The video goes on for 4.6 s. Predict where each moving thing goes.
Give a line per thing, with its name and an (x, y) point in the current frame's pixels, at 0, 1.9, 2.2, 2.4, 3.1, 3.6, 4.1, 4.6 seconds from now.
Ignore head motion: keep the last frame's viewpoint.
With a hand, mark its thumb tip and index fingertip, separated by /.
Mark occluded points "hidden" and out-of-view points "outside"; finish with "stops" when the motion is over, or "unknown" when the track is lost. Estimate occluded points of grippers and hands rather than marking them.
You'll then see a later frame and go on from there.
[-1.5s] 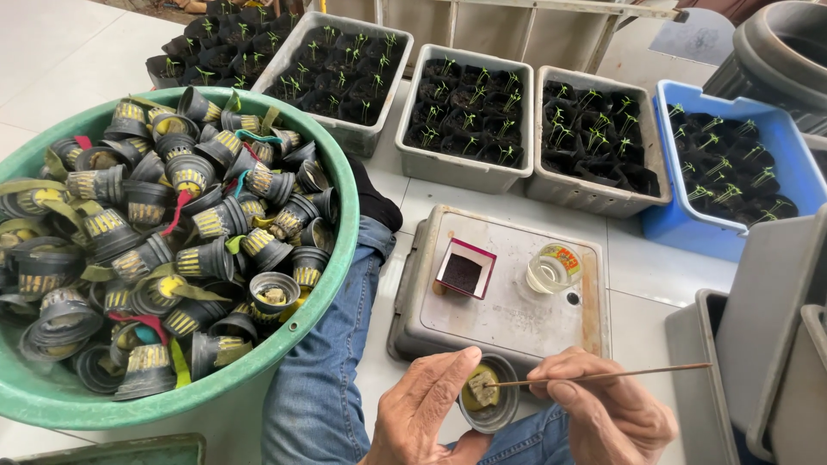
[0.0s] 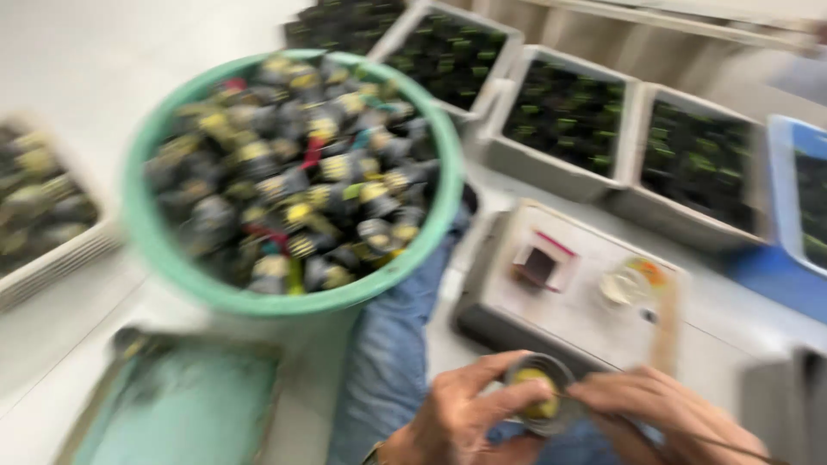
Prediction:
thin wooden stick: (672, 433) hidden hidden hidden hidden (565, 303) (642, 313) (594, 314)
black net pot with yellow sponge: (540, 394) (171, 349) (170, 336) (160, 349) (160, 349) hidden hidden hidden
black net pot with teal wick: (264, 244) (264, 244) (264, 244) (264, 244) (464, 348) (533, 296) (525, 302) (535, 309)
left hand: (533, 436)/(540, 386) (184, 365)/(159, 342) (184, 359)/(151, 336) (239, 298)/(222, 278) (450, 314)/(456, 299) (532, 324)/(539, 292) (526, 338)/(530, 313) (529, 337)/(537, 304)

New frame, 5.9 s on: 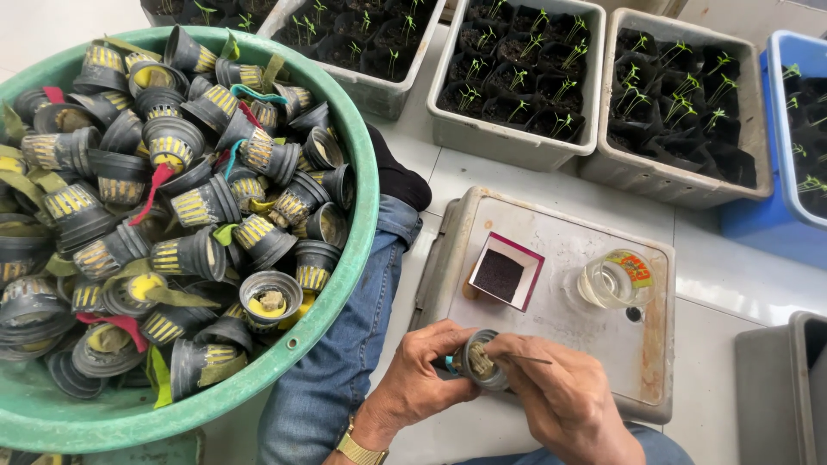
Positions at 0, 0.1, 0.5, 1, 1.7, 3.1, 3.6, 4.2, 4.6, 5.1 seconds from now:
thin wooden stick: (517, 357) (515, 358) (517, 355) (535, 336) (524, 348) (666, 265) (677, 279) (660, 291) (634, 276) (590, 280)
black net pot with teal wick: (485, 359) (485, 361) (487, 365) (486, 363) (484, 362) (438, 331) (437, 325) (436, 320) (437, 312) (469, 321)
left hand: (477, 393)/(489, 344) (477, 393)/(488, 343) (479, 397)/(493, 345) (481, 392)/(493, 341) (480, 389)/(490, 340) (448, 349)/(439, 311) (451, 347)/(438, 307) (453, 342)/(440, 308) (453, 336)/(433, 289) (476, 354)/(481, 304)
right hand: (505, 368)/(499, 348) (507, 367)/(499, 348) (509, 366)/(503, 350) (511, 355)/(507, 343) (508, 360)/(502, 345) (649, 266)/(649, 262) (654, 260)/(663, 247) (630, 258)/(637, 245) (629, 258)/(633, 246) (569, 286)/(562, 280)

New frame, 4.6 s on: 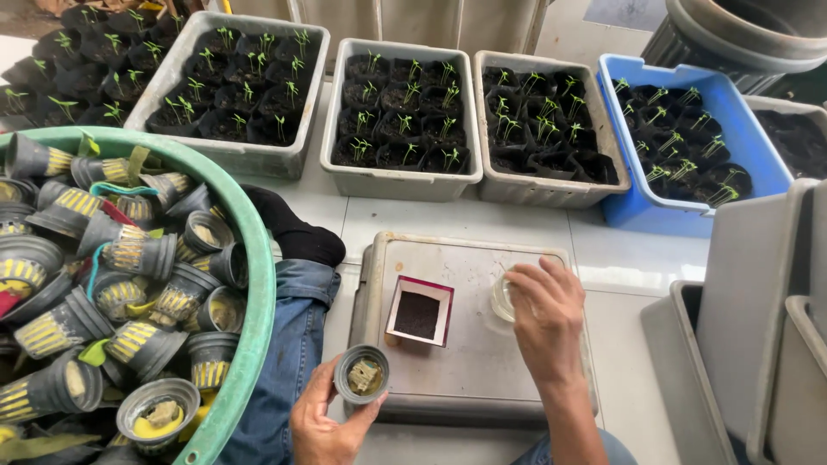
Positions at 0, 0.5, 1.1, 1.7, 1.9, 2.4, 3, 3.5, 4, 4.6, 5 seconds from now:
thin wooden stick: (527, 300) (496, 307) (482, 314) (467, 321) (465, 322) (461, 325) (512, 312) (524, 310) (517, 344) (510, 350) (502, 355)
black net pot with teal wick: (362, 375) (394, 376) (381, 371) (390, 376) (391, 377) (392, 378) (401, 359) (423, 368) (427, 379) stops
left hand: (380, 397)/(351, 353) (405, 413)/(402, 356) (397, 407)/(387, 354) (404, 396)/(388, 356) (404, 396)/(389, 356) (404, 399)/(390, 355) (406, 385)/(390, 335) (424, 392)/(409, 345) (429, 407)/(415, 353) stops
right hand: (520, 283)/(520, 272) (478, 318)/(472, 313) (467, 329)/(460, 325) (458, 330)/(455, 326) (458, 332)/(452, 326) (455, 333)/(450, 327) (509, 319)/(502, 317) (531, 315)/(519, 312) (491, 363)/(482, 355) (476, 369)/(470, 358) (467, 374)/(460, 362)

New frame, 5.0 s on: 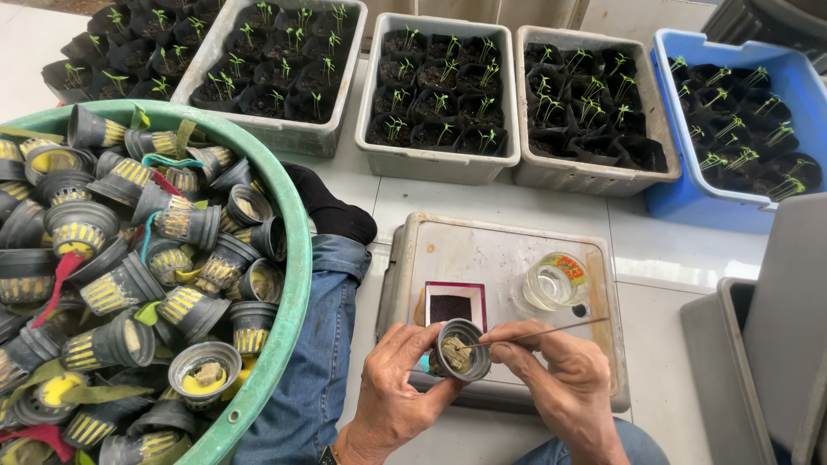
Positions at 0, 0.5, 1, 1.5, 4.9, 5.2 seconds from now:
thin wooden stick: (536, 333) (530, 384) (538, 374) (534, 360) hidden hidden
black net pot with teal wick: (461, 350) (460, 350) (463, 349) (464, 351) outside outside
left hand: (462, 379)/(447, 326) (456, 373)/(450, 314) (459, 376)/(453, 316) (456, 375)/(456, 318) outside (99, 439)/(62, 407)
right hand: (499, 348)/(493, 337) (489, 375)/(484, 353) (495, 365)/(494, 347) (496, 360)/(494, 343) unknown

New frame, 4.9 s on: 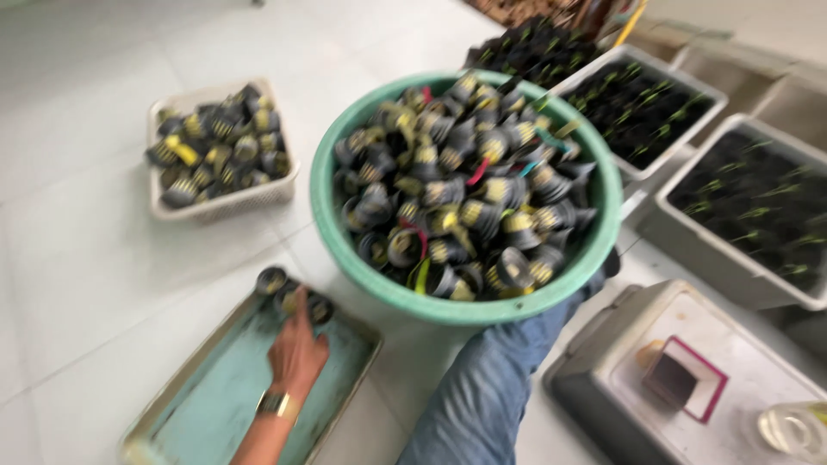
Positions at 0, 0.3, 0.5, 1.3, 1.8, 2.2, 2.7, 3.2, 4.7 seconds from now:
black net pot with olive wick: (483, 217) (483, 217) (471, 215) outside outside outside outside outside (547, 387)
left hand: (324, 332)/(302, 287) (454, 274)/(462, 244) (479, 239)/(495, 207) outside outside outside outside outside (534, 398)/(544, 360)

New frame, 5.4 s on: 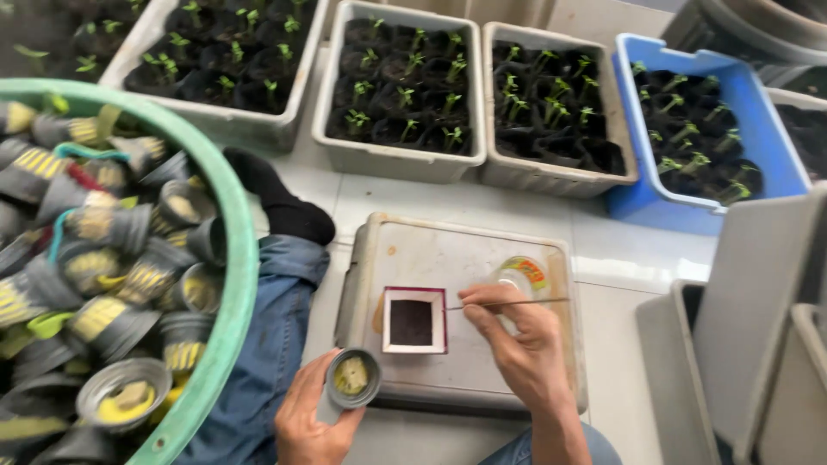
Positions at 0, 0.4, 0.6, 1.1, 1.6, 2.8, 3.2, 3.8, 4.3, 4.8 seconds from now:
thin wooden stick: (509, 304) (461, 299) (456, 301) (458, 301) (458, 302) (519, 305) (538, 350) outside outside outside
black net pot with olive wick: (353, 377) (354, 378) (354, 376) (356, 378) (358, 377) (358, 390) (406, 456) outside outside outside
left hand: (359, 393)/(334, 353) (362, 395)/(335, 352) (362, 393)/(337, 351) (365, 393)/(340, 351) (365, 394)/(341, 352) (368, 404)/(339, 361) outside/(366, 423) outside outside outside
right hand: (476, 303)/(473, 295) (440, 310)/(438, 304) (440, 311)/(439, 309) (441, 311)/(441, 310) (442, 312)/(442, 311) (491, 317)/(481, 314) (539, 360)/(519, 357) outside outside outside

